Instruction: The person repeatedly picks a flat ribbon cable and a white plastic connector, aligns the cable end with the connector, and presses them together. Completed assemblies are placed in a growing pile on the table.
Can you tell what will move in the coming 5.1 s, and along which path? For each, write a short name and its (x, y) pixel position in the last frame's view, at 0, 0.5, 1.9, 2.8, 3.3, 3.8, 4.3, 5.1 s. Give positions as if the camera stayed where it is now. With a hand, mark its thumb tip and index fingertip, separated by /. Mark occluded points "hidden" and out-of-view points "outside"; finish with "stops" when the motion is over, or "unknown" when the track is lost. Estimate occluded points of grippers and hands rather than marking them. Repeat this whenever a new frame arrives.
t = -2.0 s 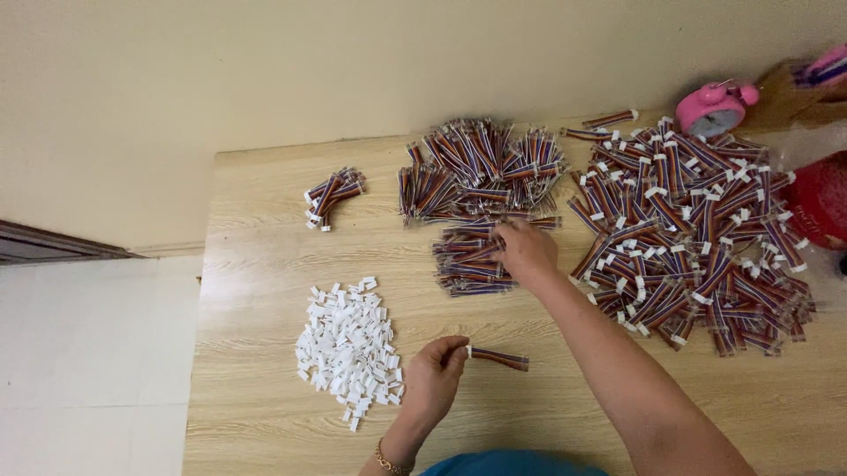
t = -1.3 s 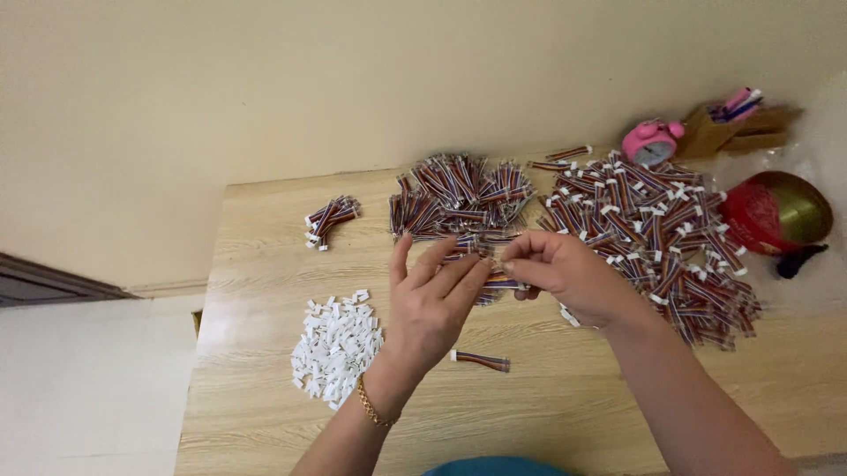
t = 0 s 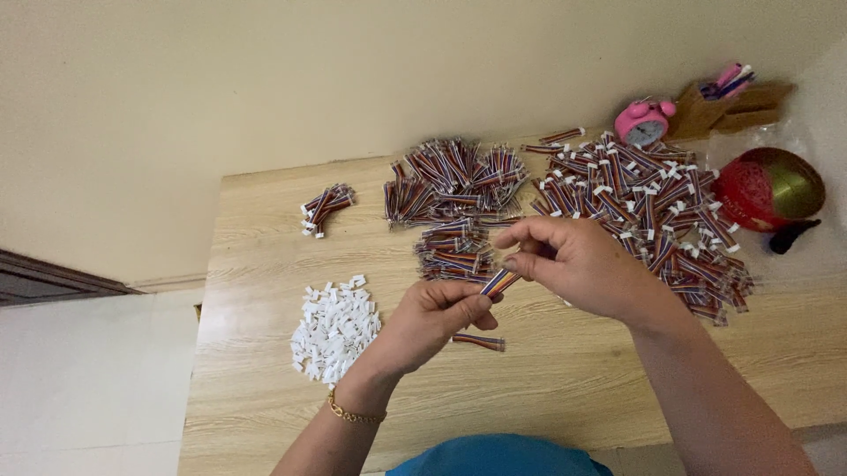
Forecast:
multicolored flat ribbon cable: (499, 282) (497, 287) (477, 274) (473, 276) (472, 287) (493, 290) (496, 291) (484, 290)
left hand: (484, 303)/(497, 300) (478, 306)/(484, 318) (466, 277)/(465, 270) (463, 276)/(467, 273) (454, 282)/(460, 282) (389, 278)/(382, 270) (368, 303)/(368, 300) (465, 298)/(453, 279)
right hand: (512, 264)/(499, 251) (513, 270)/(508, 280) (488, 282)/(484, 289) (479, 283)/(480, 290) (478, 295)/(473, 300) (495, 295)/(495, 303) (494, 296)/(491, 300) (495, 298)/(497, 309)

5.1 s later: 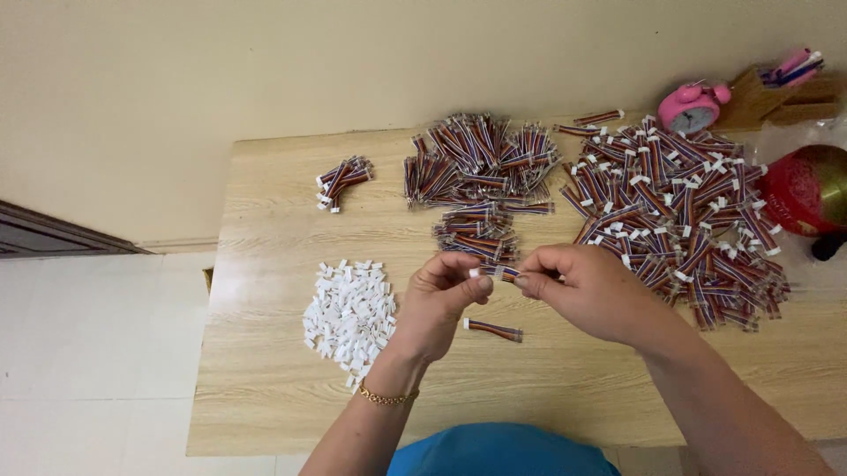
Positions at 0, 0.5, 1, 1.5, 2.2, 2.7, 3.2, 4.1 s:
multicolored flat ribbon cable: (513, 276) (537, 284) (540, 286) (542, 288) (546, 289) (542, 292) stops
white plastic connector: (475, 272) (494, 286) (506, 283) (509, 277) (514, 283) stops
left hand: (491, 283)/(479, 262) (507, 295)/(494, 279) (496, 280)/(509, 270) (500, 280)/(509, 259) (505, 287)/(514, 266) (509, 291)/(514, 268) (510, 293)/(515, 270) (512, 290)/(521, 278)
right hand: (525, 287)/(526, 299) (547, 292)/(550, 309) (547, 297)/(551, 308) (553, 299)/(557, 308) (557, 301)/(570, 311) (556, 302)/(571, 314) (553, 303)/(565, 317) (556, 301)/(563, 314)

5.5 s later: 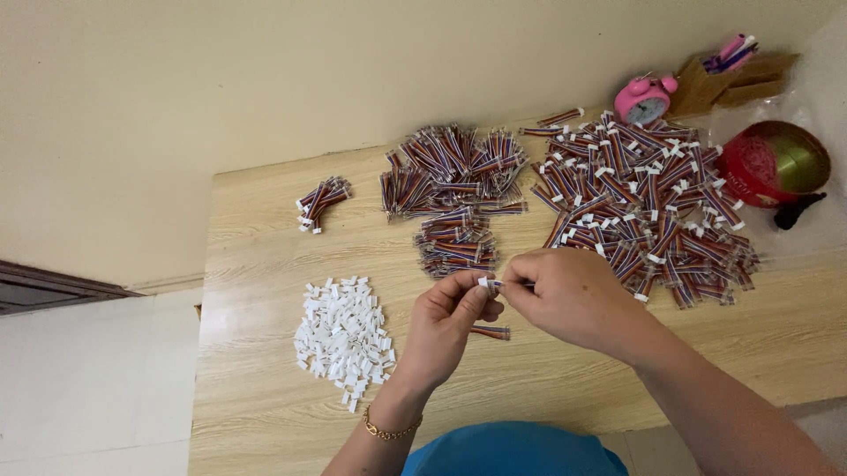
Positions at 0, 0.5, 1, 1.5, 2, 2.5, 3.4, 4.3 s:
right hand: (510, 288)/(523, 304) (510, 288)/(526, 303) (508, 291)/(524, 305) (513, 287)/(520, 303) (509, 291)/(511, 301) (507, 284)/(503, 296) (509, 297)/(513, 310) (496, 296)/(508, 310)

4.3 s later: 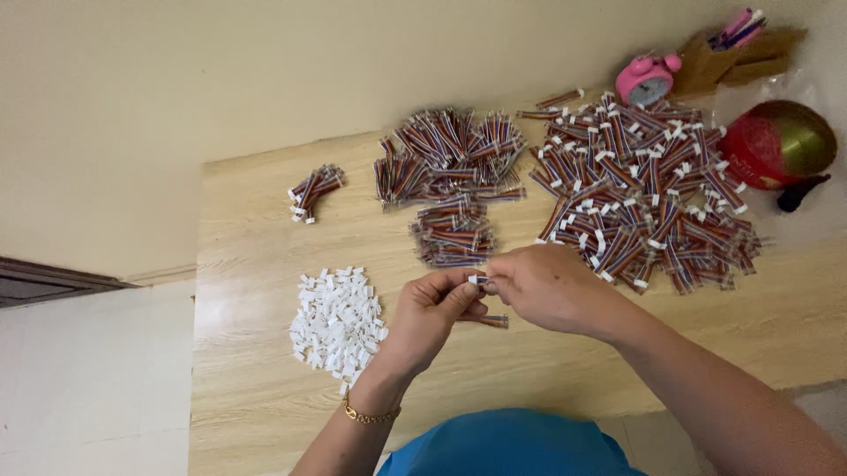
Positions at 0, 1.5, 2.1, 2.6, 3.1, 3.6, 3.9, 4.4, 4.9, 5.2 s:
multicolored flat ribbon cable: (488, 282) (468, 309) stops
white plastic connector: (472, 279) (435, 321) stops
multicolored flat ribbon cable: hidden (492, 193) (431, 230) (459, 228) (442, 230) (460, 229) (450, 230) (444, 236) (461, 241) (473, 243)
left hand: (471, 284)/(479, 274) (424, 309)/(420, 296) (462, 231)/(469, 221) (440, 238)/(461, 239) (456, 245)/(472, 246) (415, 231)/(423, 216) (469, 247)/(476, 222) (457, 238)/(466, 233) (410, 230)/(429, 224) (434, 233)/(449, 224)
right hand: (496, 285)/(509, 299) (509, 196)/(512, 200) (465, 249)/(457, 236) (512, 245)/(506, 239) (492, 255)/(486, 246) (508, 252)/(501, 248) (506, 247)/(496, 248) (499, 254)/(493, 252) (509, 248)/(499, 245) (499, 237)/(489, 217)

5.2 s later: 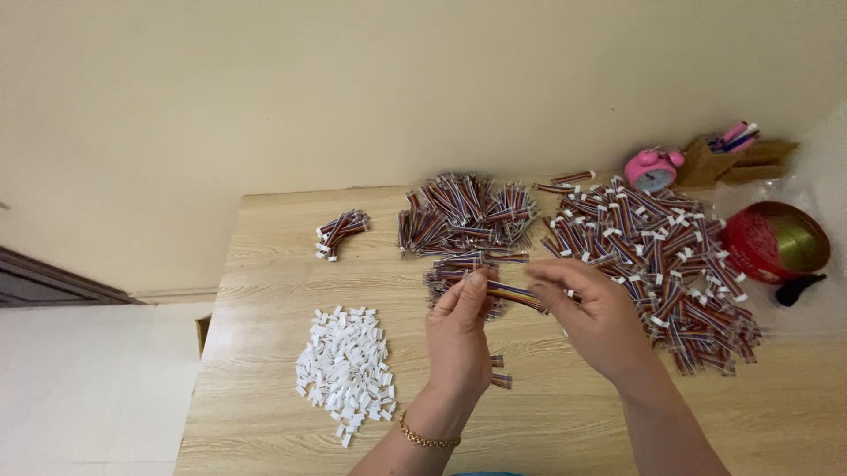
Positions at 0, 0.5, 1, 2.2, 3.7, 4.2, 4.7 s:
multicolored flat ribbon cable: (512, 294) (507, 295) (507, 293) (505, 300) (495, 329) (504, 309) (518, 317)
left hand: (477, 280)/(489, 274) (490, 287)/(499, 280) (485, 290)/(495, 280) (495, 305)/(500, 292) (387, 315)/(384, 310) (467, 293)/(482, 289) (483, 296)/(499, 295)
right hand: (537, 290)/(528, 272) (516, 303)/(510, 307) (520, 302)/(513, 305) (506, 311)/(503, 323) (494, 331)/(492, 341) (513, 322)/(513, 332) (534, 331)/(535, 345)

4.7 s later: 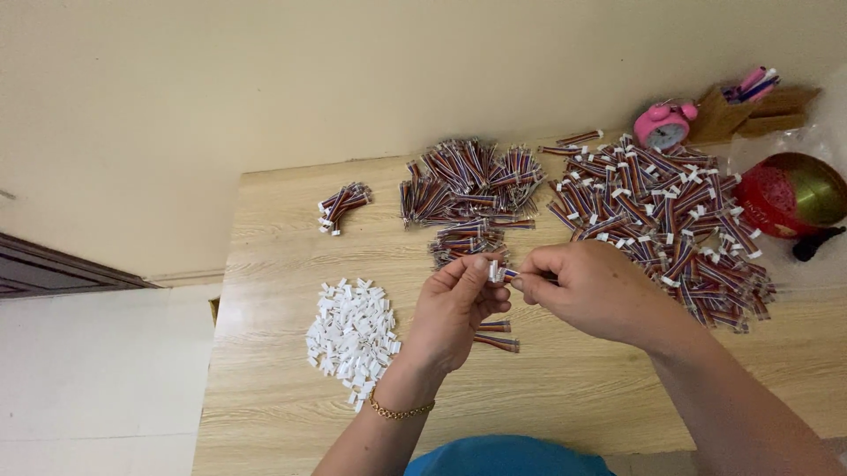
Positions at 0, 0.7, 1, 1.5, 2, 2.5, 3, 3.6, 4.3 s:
left hand: (481, 258)/(498, 257) (483, 263)/(500, 260) (493, 272)/(501, 258) (490, 280)/(498, 266) (490, 278)/(498, 277) stops
right hand: (531, 289)/(533, 303) (535, 281)/(547, 305) (537, 278)/(556, 297) (533, 284)/(553, 302) (533, 284)/(529, 298) (526, 285)/(525, 292) (526, 285)/(532, 293) stops

